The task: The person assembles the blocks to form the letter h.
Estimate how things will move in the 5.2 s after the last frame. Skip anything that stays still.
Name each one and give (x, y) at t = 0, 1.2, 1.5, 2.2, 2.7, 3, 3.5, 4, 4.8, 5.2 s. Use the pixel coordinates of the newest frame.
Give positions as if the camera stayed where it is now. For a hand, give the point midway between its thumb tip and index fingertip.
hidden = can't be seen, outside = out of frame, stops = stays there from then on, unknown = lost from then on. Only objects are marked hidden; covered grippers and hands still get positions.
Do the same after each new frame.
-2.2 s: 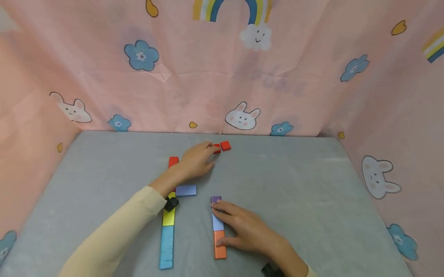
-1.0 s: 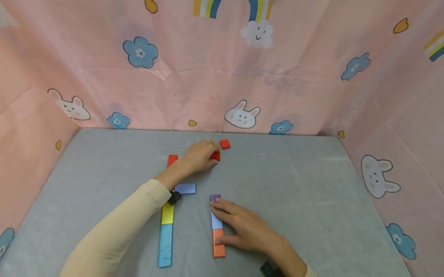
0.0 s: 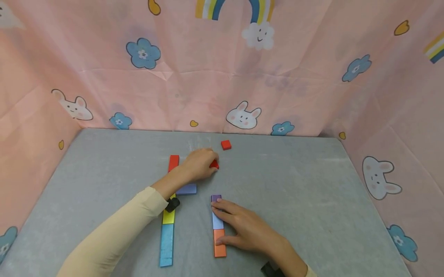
small red square block: (214, 164) (205, 184) (202, 186) stops
left hand: (223, 166) (216, 186) (213, 188) (213, 189) stops

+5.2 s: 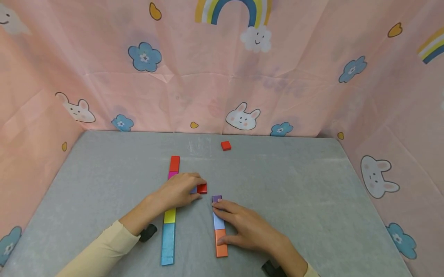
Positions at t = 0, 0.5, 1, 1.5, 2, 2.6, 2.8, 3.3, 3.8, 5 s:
small red square block: (226, 145) (226, 145) (226, 145) (226, 145) (227, 147) (224, 151) (224, 153) (222, 160) (220, 174) (216, 189)
left hand: (210, 190) (216, 184) (225, 170) (229, 158) (233, 146) (230, 151) (229, 154) (228, 161) (228, 174) (223, 190)

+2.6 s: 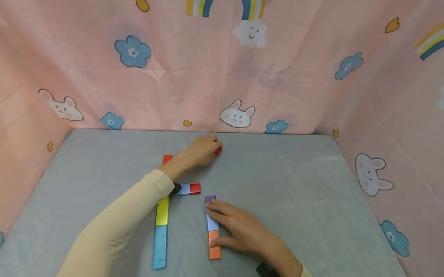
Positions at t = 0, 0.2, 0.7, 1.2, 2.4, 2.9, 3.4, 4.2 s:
small red square block: (218, 150) (218, 152) (216, 159) (214, 173) (210, 189) stops
left hand: (224, 150) (223, 152) (223, 160) (222, 174) (217, 190) stops

